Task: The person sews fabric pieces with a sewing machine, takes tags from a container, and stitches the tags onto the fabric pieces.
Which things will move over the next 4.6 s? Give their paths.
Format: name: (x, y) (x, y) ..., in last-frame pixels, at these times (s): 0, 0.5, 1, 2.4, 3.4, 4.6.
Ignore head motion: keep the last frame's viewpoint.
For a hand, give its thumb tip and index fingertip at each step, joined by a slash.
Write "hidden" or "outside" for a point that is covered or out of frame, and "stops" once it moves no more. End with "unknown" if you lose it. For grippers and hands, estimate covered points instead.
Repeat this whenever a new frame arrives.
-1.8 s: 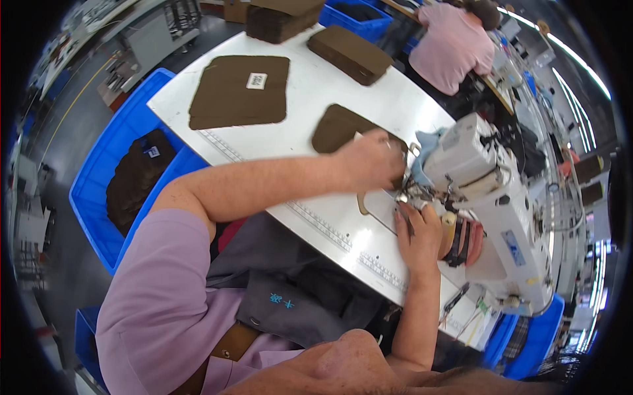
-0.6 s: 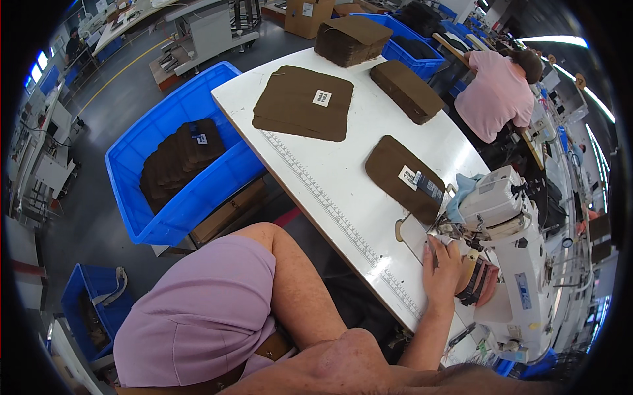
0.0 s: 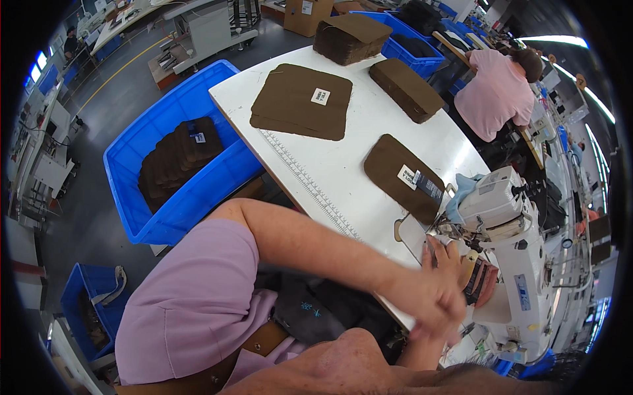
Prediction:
brown fabric piece with white label and black tag: (405, 178) (400, 187) (284, 146) (196, 136) stops
left hand: (444, 347)/(430, 345) (413, 199)/(418, 171) (298, 145)/(305, 113) (245, 66)/(236, 46) (446, 156)/(456, 143) (445, 149)/(447, 140)
right hand: (425, 250)/(427, 239) (428, 246)/(429, 237) (432, 250)/(431, 240) (433, 252)/(432, 243) (385, 212)/(393, 192) (366, 204)/(384, 187)

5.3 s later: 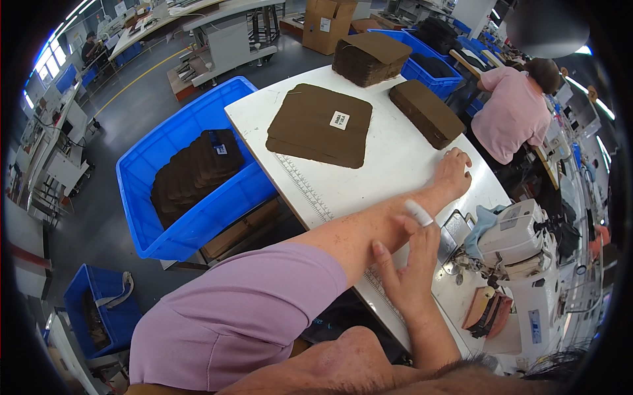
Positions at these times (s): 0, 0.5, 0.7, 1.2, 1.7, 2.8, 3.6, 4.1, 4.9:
right hand: (375, 249)/(398, 218) (366, 317)/(364, 245) (465, 336)/(356, 289) outside (441, 391)/outside outside/(324, 379) (470, 392)/(372, 357) (473, 379)/(413, 332) (437, 356)/(366, 319)

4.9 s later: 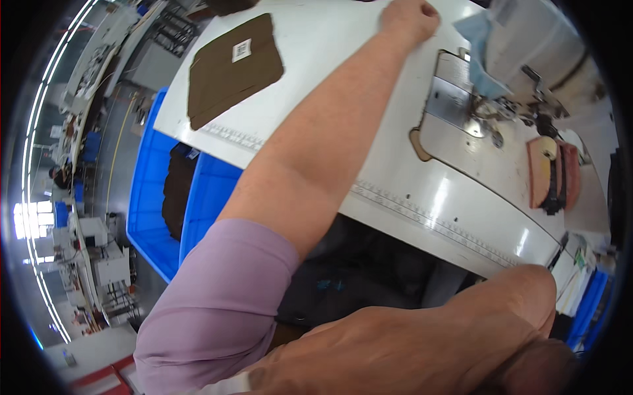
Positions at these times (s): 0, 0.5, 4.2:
right hand: (414, 394)/(292, 297) (301, 385)/(229, 300) unknown

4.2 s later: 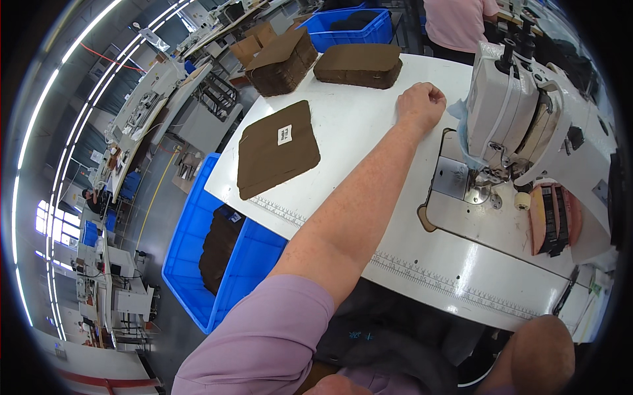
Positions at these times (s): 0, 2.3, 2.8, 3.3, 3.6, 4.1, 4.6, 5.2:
plain brown fabric piece: (358, 58) (358, 58) (358, 58) (358, 58) (358, 58) (358, 58) (355, 46) (393, 194)
left hand: (441, 104)/(438, 103) (443, 135)/(435, 117) (446, 200)/(442, 160) (295, 153)/(288, 142) (285, 147)/(286, 143) (372, 68)/(364, 64) (343, 45)/(341, 46) (415, 257)/(428, 216)

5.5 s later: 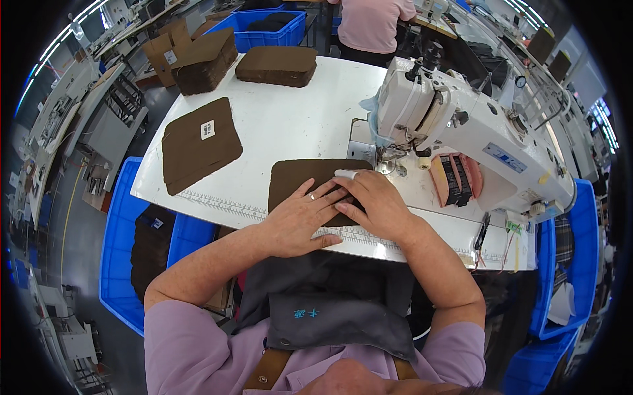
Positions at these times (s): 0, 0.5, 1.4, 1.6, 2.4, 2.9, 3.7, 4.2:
brown fabric piece with white label: (200, 144) (202, 145) (200, 141) (200, 142) (296, 308) (326, 272) (342, 281) (365, 262)
left hand: (337, 239)/(342, 198) (214, 147)/(202, 139) (211, 164)/(211, 154) (205, 160)/(207, 152) (248, 228)/(246, 234) (248, 269)/(245, 271) (333, 264)/(328, 253) (339, 239)/(336, 233)
right hand: (339, 209)/(340, 180) (346, 208)/(344, 188) (350, 199)/(350, 190) (351, 195)/(351, 189) (372, 215)/(312, 237) (360, 249)/(368, 211) (353, 270)/(371, 238) (366, 252)/(373, 246)

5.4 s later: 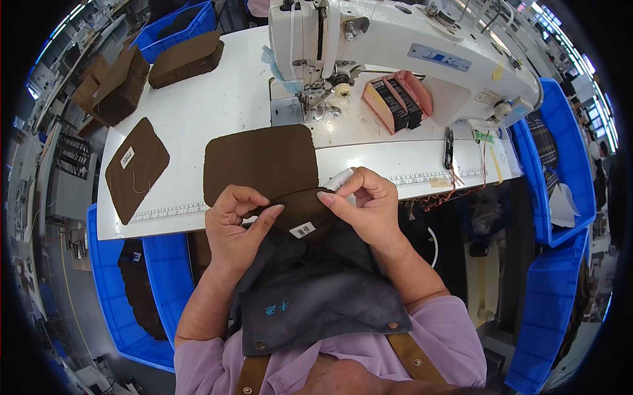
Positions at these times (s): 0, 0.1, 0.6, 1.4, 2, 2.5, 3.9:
plain brown fabric piece: (260, 164) (260, 164) (260, 164) (260, 164) (217, 154) (217, 157) (238, 117)
brown fabric piece with white label: (300, 215) (301, 215) (306, 213) (266, 177) (268, 182) (271, 182) (256, 145)
left hand: (277, 210)/(259, 200) (277, 211)/(259, 194) (271, 211)/(267, 202) (299, 146)/(296, 142) (298, 143)/(295, 141) (297, 141)/(292, 138) (301, 127)/(302, 116)
right hand: (322, 200)/(334, 200) (322, 200)/(335, 201) (327, 196)/(346, 186) (325, 202)/(309, 188) (330, 183)/(320, 175) (333, 182)/(318, 170) (322, 157)/(315, 148)

